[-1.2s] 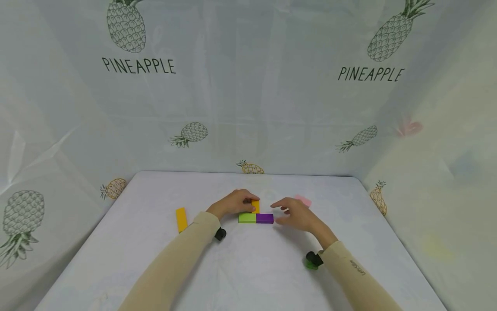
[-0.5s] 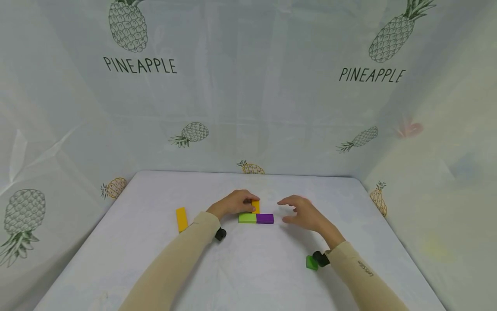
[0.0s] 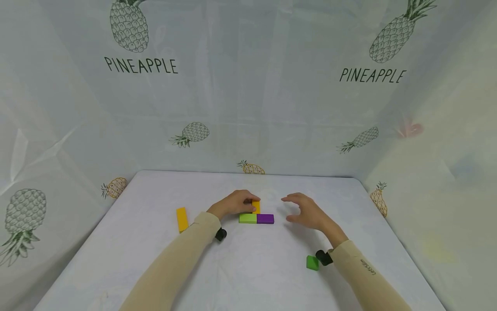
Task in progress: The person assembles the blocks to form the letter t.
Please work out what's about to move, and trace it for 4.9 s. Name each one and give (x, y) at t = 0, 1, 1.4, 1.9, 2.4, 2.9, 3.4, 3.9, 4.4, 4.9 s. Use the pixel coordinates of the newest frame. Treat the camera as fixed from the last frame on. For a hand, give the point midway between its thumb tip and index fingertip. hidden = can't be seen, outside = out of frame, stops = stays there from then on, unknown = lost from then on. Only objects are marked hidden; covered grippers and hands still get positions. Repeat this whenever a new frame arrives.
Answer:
right hand: (287, 211) (293, 208) (284, 209) (273, 219) (269, 223) stops

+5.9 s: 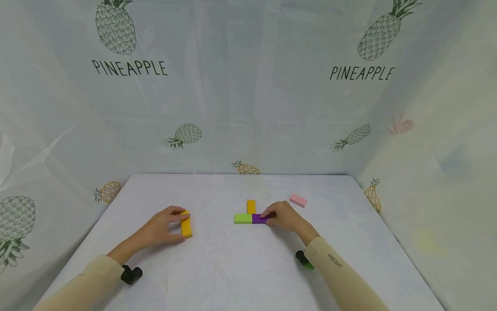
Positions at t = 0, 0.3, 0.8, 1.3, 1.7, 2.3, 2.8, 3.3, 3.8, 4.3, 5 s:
long yellow block: (186, 225) (195, 226) (212, 231) (227, 236) (241, 240) (252, 242) (253, 244) (252, 244) (252, 243) (253, 239) (253, 237)
left hand: (185, 230) (195, 233) (213, 238) (229, 243) (244, 247) (255, 249) (256, 252) (254, 252) (254, 251) (254, 248) (254, 245)

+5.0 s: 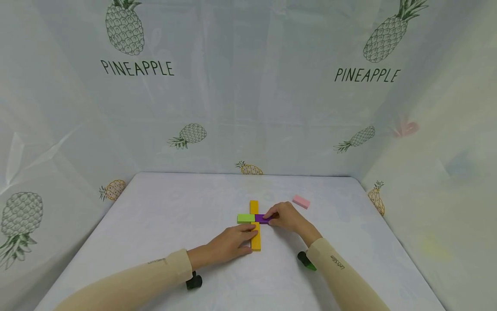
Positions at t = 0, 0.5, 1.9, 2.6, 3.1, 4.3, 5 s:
green square block: (311, 267) (311, 267) (311, 267) (311, 267) (311, 267) (310, 262) (298, 264)
right hand: (267, 223) (268, 223) (270, 223) (294, 236) (312, 260) (316, 271) (304, 272)

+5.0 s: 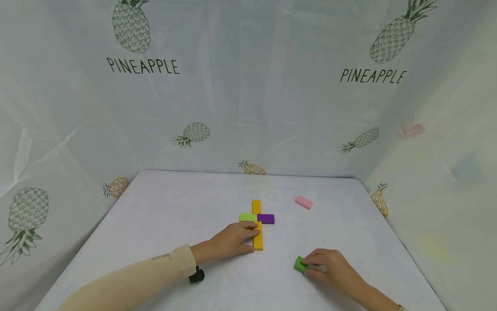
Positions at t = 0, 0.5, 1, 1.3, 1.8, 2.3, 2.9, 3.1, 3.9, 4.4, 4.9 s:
green square block: (301, 264) (288, 263) (276, 259) (271, 258) (266, 256) stops
right hand: (306, 273) (292, 270) (279, 267) (274, 266) (269, 265) (265, 266) (264, 266) (264, 266) (263, 266) (264, 265) (277, 246)

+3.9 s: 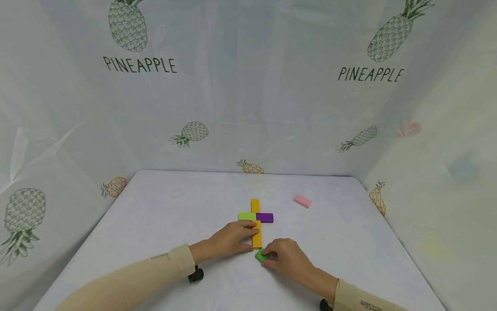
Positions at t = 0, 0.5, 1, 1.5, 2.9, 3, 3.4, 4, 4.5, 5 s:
pink block: (302, 200) (302, 200) (302, 200) (302, 200) (301, 200) (301, 200) (301, 200) (301, 204) (300, 212) (298, 222)
right hand: (262, 264) (263, 264) (276, 245) (296, 214) (306, 202) (306, 202) (306, 203) (306, 206) (305, 214) (302, 227)

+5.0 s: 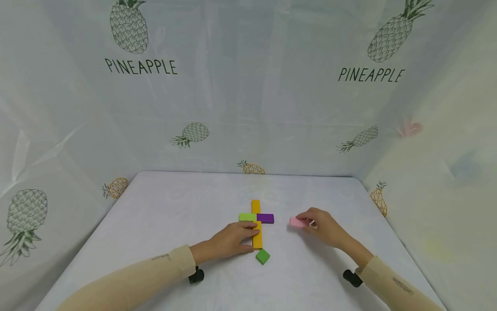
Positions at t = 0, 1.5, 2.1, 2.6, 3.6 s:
pink block: (298, 223) (286, 257) (281, 261) stops
right hand: (302, 227) (289, 263) (284, 266) stops

